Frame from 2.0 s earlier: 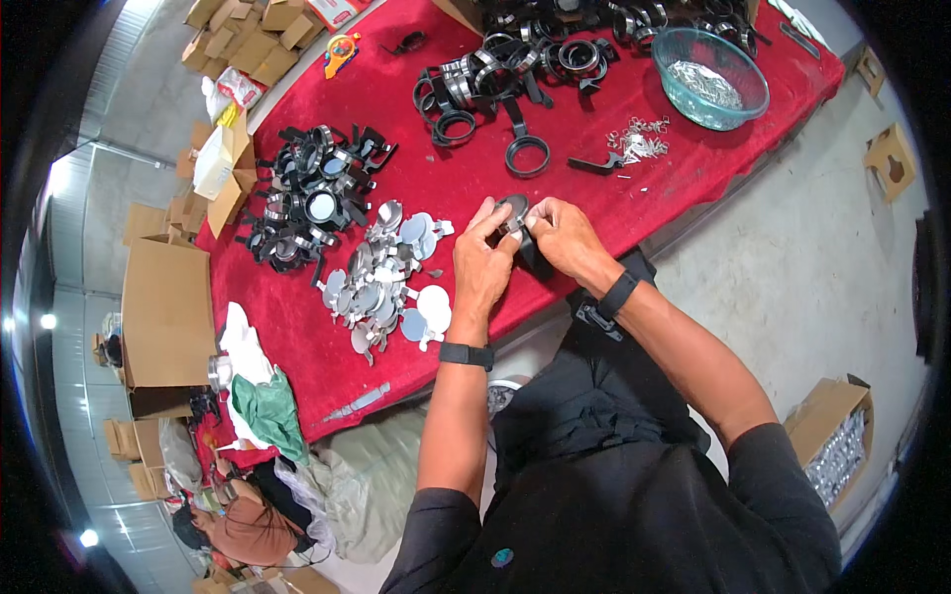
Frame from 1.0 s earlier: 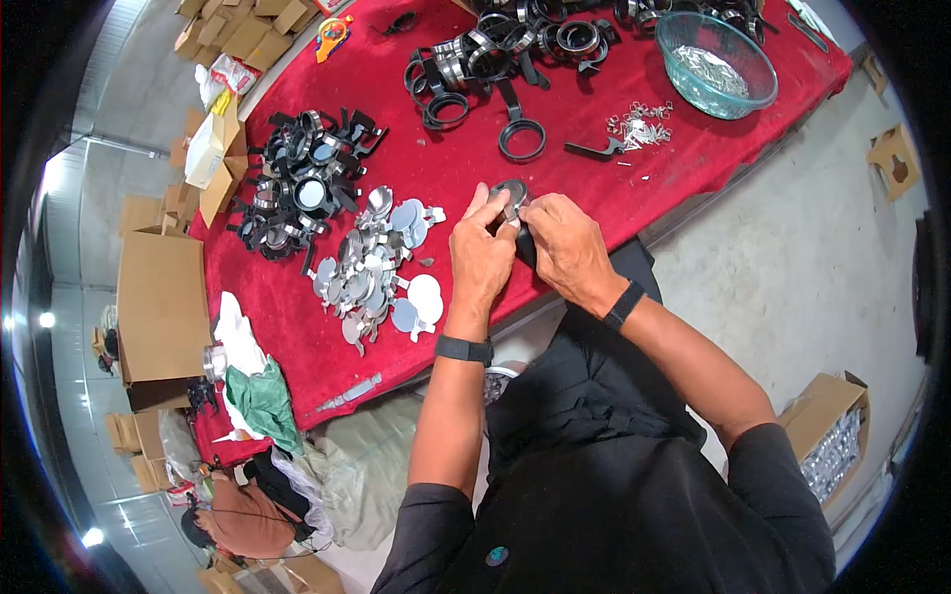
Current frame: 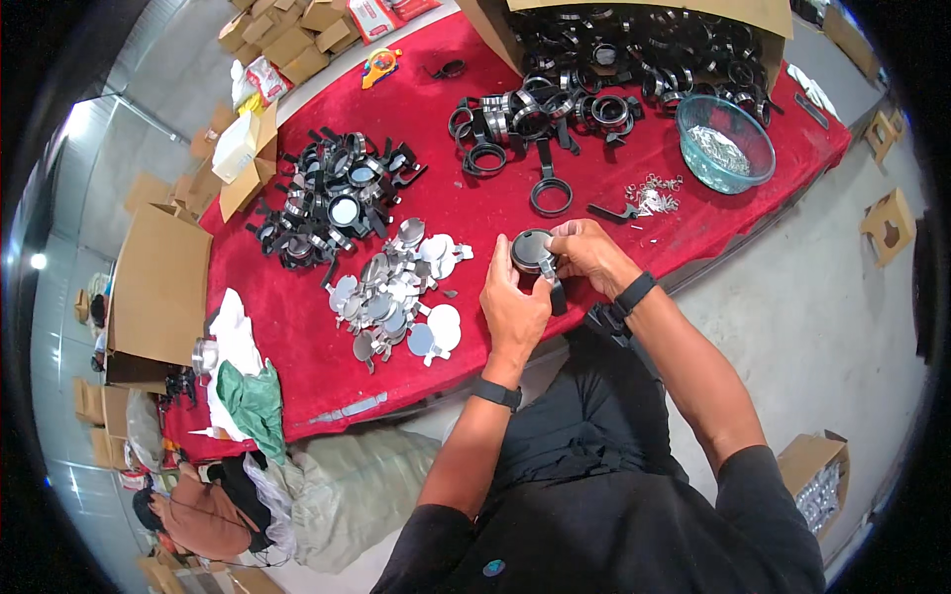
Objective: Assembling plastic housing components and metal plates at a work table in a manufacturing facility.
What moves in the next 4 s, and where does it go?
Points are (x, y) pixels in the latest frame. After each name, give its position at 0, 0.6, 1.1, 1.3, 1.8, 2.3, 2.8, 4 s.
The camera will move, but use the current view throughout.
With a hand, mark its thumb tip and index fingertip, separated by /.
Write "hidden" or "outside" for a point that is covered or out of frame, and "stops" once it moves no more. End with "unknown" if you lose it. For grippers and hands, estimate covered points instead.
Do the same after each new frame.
black ring housing with handle and fitted metal lid: (535, 255) (533, 257) (530, 254) (529, 253) (539, 250) (554, 253) (549, 240) (278, 188)
black plastic handle piece: (611, 212) (611, 212) (611, 212) (611, 212) (588, 222) (564, 232) (558, 237) (597, 224)
left hand: (543, 278)/(500, 235) (533, 269)/(519, 243) (529, 266)/(515, 244) (534, 269)/(516, 244) (559, 285)/(528, 238) (567, 275)/(537, 231) (555, 252)/(542, 234) (288, 173)/(283, 173)
right hand: (543, 241)/(543, 248) (537, 237)/(542, 247) (553, 237)/(552, 251) (566, 240)/(567, 236) (593, 203)/(594, 201) (569, 236)/(566, 227) (554, 248)/(562, 239) (588, 225)/(589, 227)

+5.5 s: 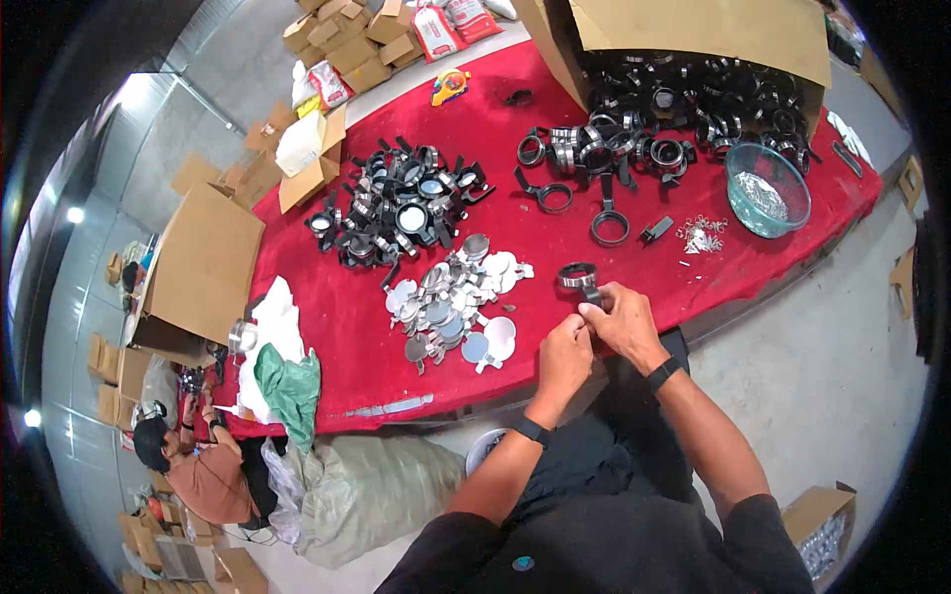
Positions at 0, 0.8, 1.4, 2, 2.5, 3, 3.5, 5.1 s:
black ring housing with handle and steel band: (578, 278) (604, 262) (595, 266) (601, 263) (592, 261) (597, 268) (599, 269) (595, 277)
round metal lid plate with tab: (499, 337) (506, 321) (492, 279) (597, 324) (591, 255) (596, 259) (602, 260) (598, 268)
left hand: (586, 324)/(586, 328) (517, 325)/(494, 300) (500, 273)/(498, 271) (609, 303)/(608, 301) (597, 274)/(581, 245) (602, 275)/(586, 252) (602, 275)/(589, 253) (602, 314)/(588, 274)
right hand: (584, 306)/(598, 298) (619, 295)/(627, 280) (623, 277)/(626, 251) (628, 328)/(624, 312) (605, 260)/(610, 253) (613, 268)/(616, 265) (615, 270)/(620, 272) (729, 221)/(729, 221)

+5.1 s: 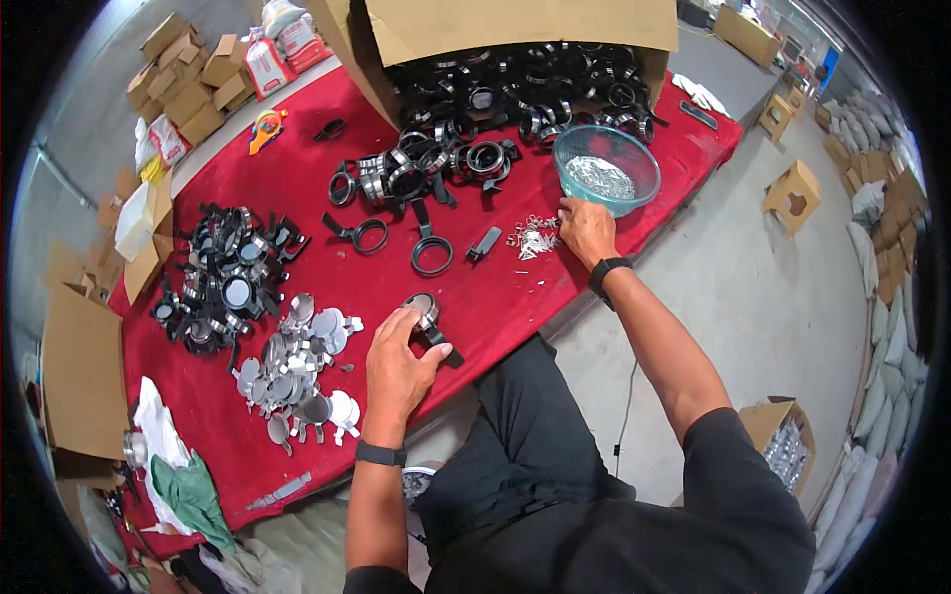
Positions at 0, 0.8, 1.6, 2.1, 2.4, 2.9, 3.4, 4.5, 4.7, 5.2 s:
small metal hinge pin: hidden hidden hidden hidden hidden hidden (524, 269) (442, 301) (434, 303) (429, 307)
left hand: (443, 349)/(416, 312) (445, 345)/(416, 309) (446, 339)/(420, 302) (437, 334)/(422, 307) (427, 323)/(425, 302) (427, 319)/(425, 302) (426, 319)/(425, 303) (419, 321)/(416, 303) stops
right hand: (565, 210)/(565, 209) (577, 216)/(578, 210) (555, 237)/(553, 229) (448, 316)/(440, 311) (444, 318)/(435, 312) (444, 316)/(440, 306) (533, 268)/(531, 257) (448, 300)/(442, 300) (438, 300)/(435, 304) (432, 304)/(435, 311)

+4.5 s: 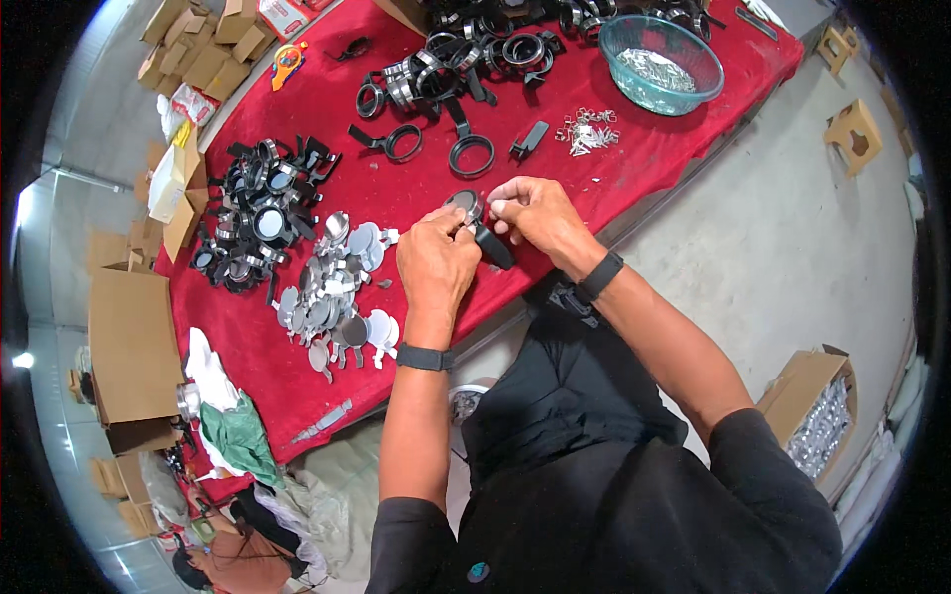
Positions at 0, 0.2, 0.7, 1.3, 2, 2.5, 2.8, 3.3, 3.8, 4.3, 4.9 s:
black plastic handle piece: (529, 141) (529, 141) (529, 141) (529, 141) (527, 144) (530, 153) (538, 161) (547, 157) (517, 183) (488, 199) (488, 211)
black ring housing with handle and steel band: (467, 211) (464, 212) (461, 214) (463, 213) (469, 211) (478, 209) stops
round metal lid plate with tab: (465, 205) (461, 205) (458, 207) (460, 205) (467, 204) (475, 201) stops
left hand: (462, 227)/(459, 209) (458, 229)/(458, 210) (460, 229)/(457, 209) (461, 229)/(459, 211) (473, 230)/(459, 210) (498, 243)/(470, 214) (503, 242)/(475, 219) (498, 241)/(472, 214) (501, 252)/(470, 211) (489, 228)/(481, 209) (496, 233)/(475, 207)
right hand: (494, 204)/(488, 204) (483, 205)/(481, 209) (477, 209)/(482, 217) (491, 223)/(482, 213) (532, 147)/(528, 128) (533, 174)/(540, 158) (529, 195)/(543, 177) (561, 169)/(569, 162) (536, 194)/(526, 177) (493, 222)/(504, 199) (498, 225)/(500, 211)

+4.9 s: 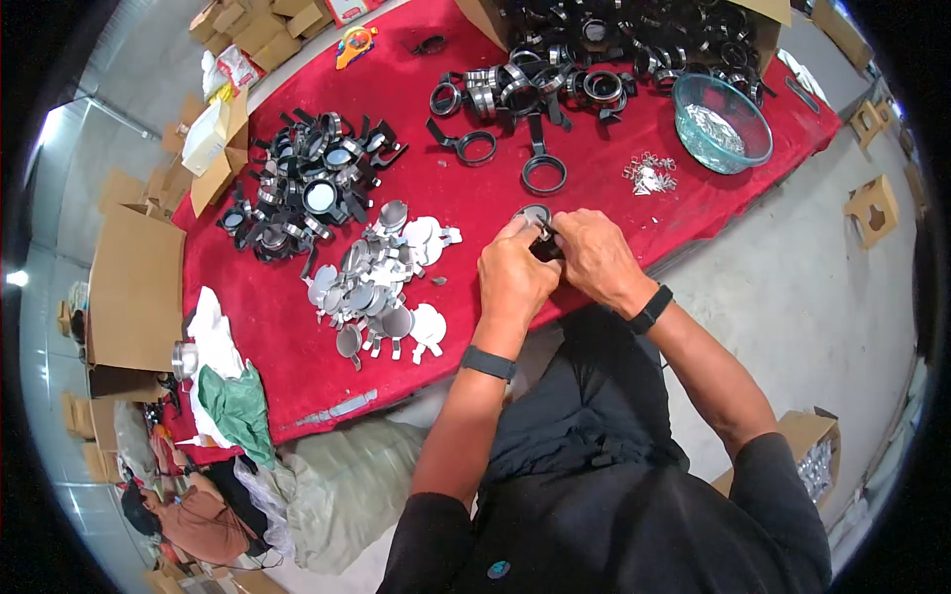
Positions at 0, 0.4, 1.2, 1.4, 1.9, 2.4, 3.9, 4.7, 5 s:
black plastic handle piece: (551, 230) (595, 218) (587, 214) (590, 212) (591, 213) (605, 189) stops
black ring housing with handle and steel band: (538, 227) (524, 229) (502, 232) (444, 207) (304, 143) stops
round metal lid plate with tab: (533, 218) (522, 222) (496, 230) (433, 204) (304, 143) stops
black ring housing with handle and steel band: (475, 147) (475, 147) (475, 147) (475, 147) (475, 147) (478, 174) (523, 226) (531, 224) (528, 234)
round metal lid plate with tab: hidden hidden hidden hidden hidden hidden (406, 248) (510, 238) (530, 232)
left hand: (555, 252)/(538, 224) (551, 273)/(519, 228) (528, 253)/(501, 229) (448, 222)/(447, 208) (448, 173)/(432, 138) (474, 181)/(460, 183) (420, 270)/(413, 261) (520, 248)/(534, 254) (533, 243)/(547, 245)
right hand: (559, 244)/(564, 232) (596, 229)/(598, 221) (586, 219)/(592, 217) (587, 219)/(592, 216) (584, 221)/(588, 213) (600, 209)/(620, 173) (549, 263)/(560, 230) (539, 276)/(533, 255) (562, 261)/(561, 242)

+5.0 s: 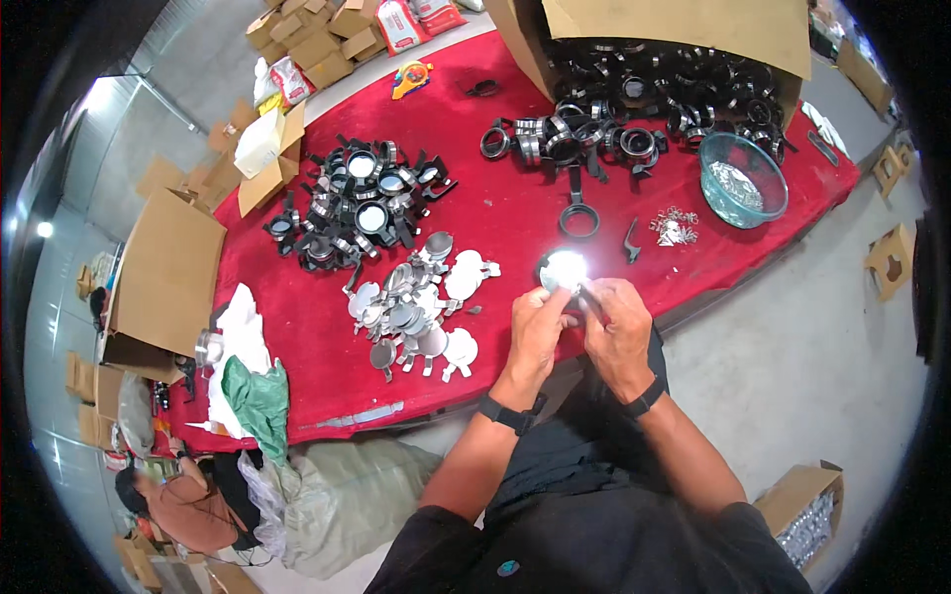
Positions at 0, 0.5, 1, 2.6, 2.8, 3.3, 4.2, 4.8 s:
round metal lid plate with tab: (563, 272) (549, 251) (559, 261) (565, 272) (566, 275) (567, 282) (556, 268) (554, 266)
left hand: (564, 282)/(576, 285) (555, 274)/(535, 246) (563, 276)/(540, 250) (559, 297)/(536, 260) (556, 287)/(544, 266) (562, 284)/(557, 278) (564, 319)/(550, 268) (561, 317)/(547, 267)
right hand: (589, 300)/(589, 282) (568, 258)/(569, 248) (576, 269)/(577, 261) (586, 277)/(580, 261) (585, 281)/(580, 261) (582, 283)/(579, 269) (554, 262)/(560, 266) (698, 224)/(699, 217)

